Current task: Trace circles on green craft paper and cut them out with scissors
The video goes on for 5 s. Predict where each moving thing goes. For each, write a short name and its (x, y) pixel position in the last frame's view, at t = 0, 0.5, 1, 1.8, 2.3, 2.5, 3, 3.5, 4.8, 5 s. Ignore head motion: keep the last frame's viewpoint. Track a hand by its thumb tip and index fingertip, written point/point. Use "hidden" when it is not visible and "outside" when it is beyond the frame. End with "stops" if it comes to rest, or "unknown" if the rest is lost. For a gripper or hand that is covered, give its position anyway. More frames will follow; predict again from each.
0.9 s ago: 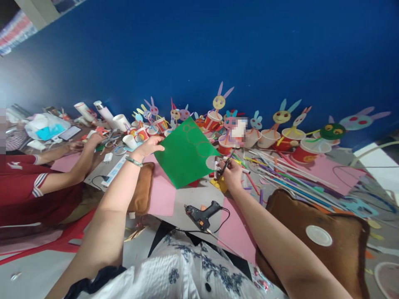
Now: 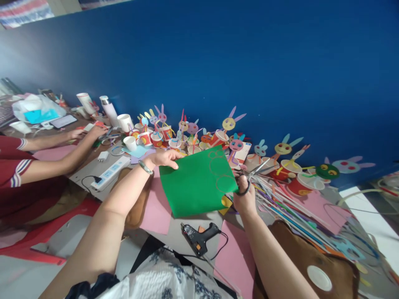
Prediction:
green craft paper sheet: (197, 180) (193, 161) (204, 170) (218, 158) (219, 154) (220, 154) (221, 154) (214, 156) (170, 130) (170, 131)
black-handled scissors: (247, 179) (243, 179) (233, 187) (239, 186) (243, 186) (245, 187) (244, 187) (235, 185) (220, 159) (216, 158)
red paper piece: (192, 196) (192, 196) (192, 196) (192, 196) (192, 196) (192, 196) hidden hidden (204, 159) (202, 159)
left hand: (178, 171)/(187, 166) (178, 150)/(184, 154) (213, 165)/(220, 166) (207, 187)/(204, 187) (196, 175)/(192, 184) (199, 177)/(193, 184) (197, 177)/(191, 177) (195, 171)/(187, 174) (176, 154)/(172, 156) (175, 154)/(172, 156)
right hand: (237, 173)/(227, 178) (231, 178)/(227, 175) (219, 185)/(225, 190) (225, 179)/(226, 182) (226, 181)/(229, 184) (229, 180)/(233, 185) (229, 179)/(235, 186) (222, 181)/(225, 185) (216, 161)/(221, 159) (213, 163)/(216, 161)

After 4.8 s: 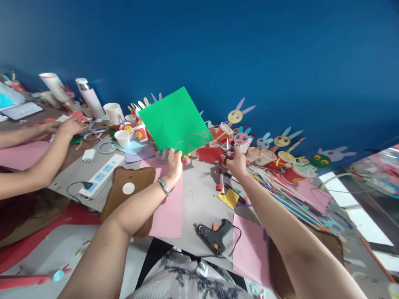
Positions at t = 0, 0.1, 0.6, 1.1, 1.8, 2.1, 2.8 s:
green craft paper sheet: (176, 124) (175, 124) (177, 126) (176, 127) (179, 131) (181, 134) (181, 134)
black-handled scissors: (227, 154) (223, 153) (229, 174) (224, 158) (222, 180) (218, 192) (242, 166)
red paper piece: (210, 154) (208, 154) (212, 158) (209, 156) (209, 168) (217, 166) (219, 162)
right hand: (223, 156)/(227, 153) (220, 158)/(222, 156) (226, 179)/(230, 179) (223, 162)/(224, 156) (218, 183)/(222, 182) (224, 193)/(221, 189) (231, 169)/(240, 171)

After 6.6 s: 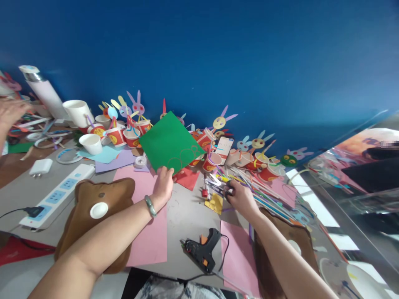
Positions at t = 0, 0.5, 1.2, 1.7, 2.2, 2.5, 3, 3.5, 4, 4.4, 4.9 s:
green craft paper sheet: hidden hidden (206, 150) (216, 157) (225, 155) (222, 152) (204, 159) (174, 148) (165, 141) (172, 145) (177, 149)
black-handled scissors: (224, 187) (209, 182) (250, 191) (249, 200) (250, 202) (251, 200) (245, 212) (230, 201) (217, 205) stops
right hand: (227, 194)/(224, 190) (206, 185)/(210, 186) (232, 187)/(238, 190) (234, 194)/(241, 197) (232, 195)/(241, 199) (233, 194)/(242, 197) (222, 207)/(232, 208) (217, 203)/(217, 199) (207, 208)/(206, 207) (205, 214)/(199, 213) (208, 214)/(200, 218)

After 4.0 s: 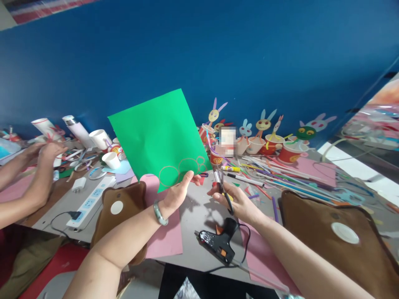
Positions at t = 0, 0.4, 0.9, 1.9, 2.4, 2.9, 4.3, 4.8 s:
green craft paper sheet: (160, 140) (166, 142) (172, 144) (173, 145) (171, 145) (171, 145) (174, 144) (178, 146)
left hand: (190, 171)/(199, 185) (195, 174)/(201, 191) (199, 179)/(205, 196) (198, 180)/(207, 191) (198, 179)/(206, 193) (199, 178)/(204, 196) (201, 180)/(207, 196) (203, 183)/(207, 200)
right hand: (211, 193)/(214, 196) (208, 198)/(208, 202) (210, 197)/(208, 206) (210, 197)/(211, 207) (210, 196)/(213, 208) (210, 196)/(214, 207) (211, 194)/(218, 209) (213, 194)/(217, 205)

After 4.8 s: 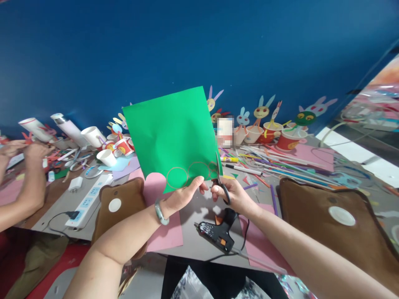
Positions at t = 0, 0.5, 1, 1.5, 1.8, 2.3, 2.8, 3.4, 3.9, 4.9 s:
green craft paper sheet: (173, 139) (175, 139) (175, 136) (177, 138) (177, 136) (177, 134) (178, 133) (182, 133) (187, 130) (192, 125)
left hand: (201, 175)/(205, 193) (198, 172)/(200, 191) (198, 174)/(201, 192) (201, 175)/(201, 194) (201, 175)/(201, 194) (201, 174)/(200, 193) (200, 174)/(200, 192) (198, 173)/(199, 188) (196, 173)/(196, 185) (194, 171)/(193, 186)

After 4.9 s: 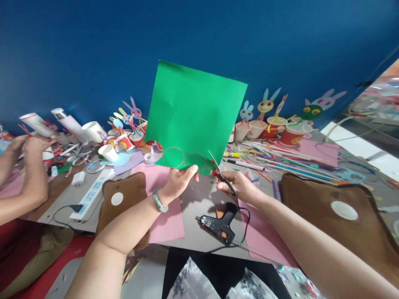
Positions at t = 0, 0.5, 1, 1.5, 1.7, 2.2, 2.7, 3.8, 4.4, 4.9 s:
green craft paper sheet: (195, 119) (199, 117) (204, 116) (206, 118) (210, 117) (214, 118) (213, 132) (206, 138) stops
left hand: (196, 166)/(195, 180) (196, 164)/(195, 178) (195, 165)/(195, 175) (195, 164)/(193, 175) (196, 163)/(195, 171) (196, 162)/(194, 169) (195, 162)/(191, 167) (200, 164)/(196, 174) stops
right hand: (216, 185)/(225, 190) (215, 185)/(227, 189) (216, 188)/(227, 190) (217, 189)/(231, 189) (217, 189)/(233, 189) (218, 189)/(233, 189) (218, 191)/(234, 191) (216, 189)/(219, 196) (216, 188)/(217, 195) (217, 186)/(226, 198)

